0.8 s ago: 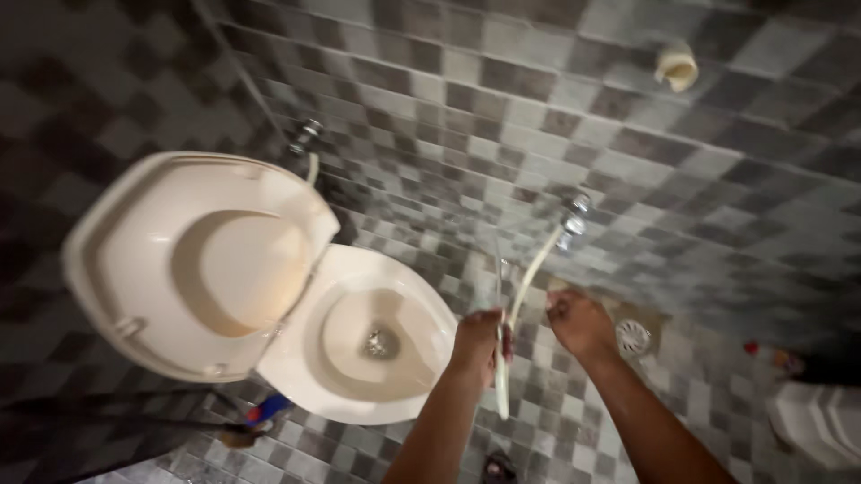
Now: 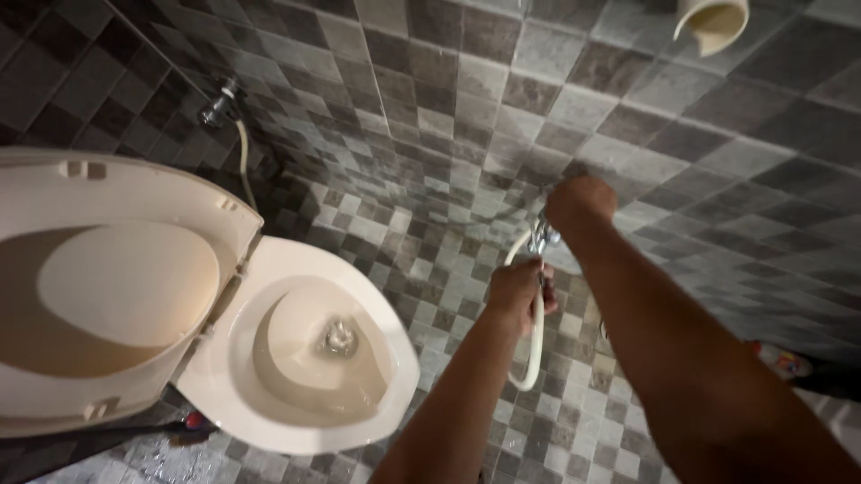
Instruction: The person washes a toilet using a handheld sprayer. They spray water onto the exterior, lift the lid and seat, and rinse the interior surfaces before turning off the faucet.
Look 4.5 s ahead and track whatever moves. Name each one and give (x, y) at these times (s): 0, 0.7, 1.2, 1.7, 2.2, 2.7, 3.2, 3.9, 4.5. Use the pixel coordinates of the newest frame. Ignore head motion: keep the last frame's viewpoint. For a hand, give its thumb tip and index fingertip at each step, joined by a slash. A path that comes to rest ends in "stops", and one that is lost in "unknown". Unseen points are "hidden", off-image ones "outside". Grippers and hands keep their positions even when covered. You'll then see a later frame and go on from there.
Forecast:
white sprayer hose: (538, 320) (536, 316) (540, 307) (586, 220) (546, 212) stops
left hand: (541, 261)/(551, 271) (540, 257)/(546, 266) (522, 238)/(531, 241) (515, 157)/(506, 162) (493, 211)/(463, 219) (374, 250)/(410, 229) (120, 367)/(226, 280) (217, 372)/(264, 407) (88, 470)/(186, 390)
right hand: (555, 196)/(571, 194) (544, 193)/(571, 202) (567, 188)/(550, 221) (598, 224)/(583, 236) (556, 211)/(568, 216) (585, 267)/(524, 236) (477, 299)/(388, 260) (335, 359)/(335, 429) (335, 371)/(286, 362)

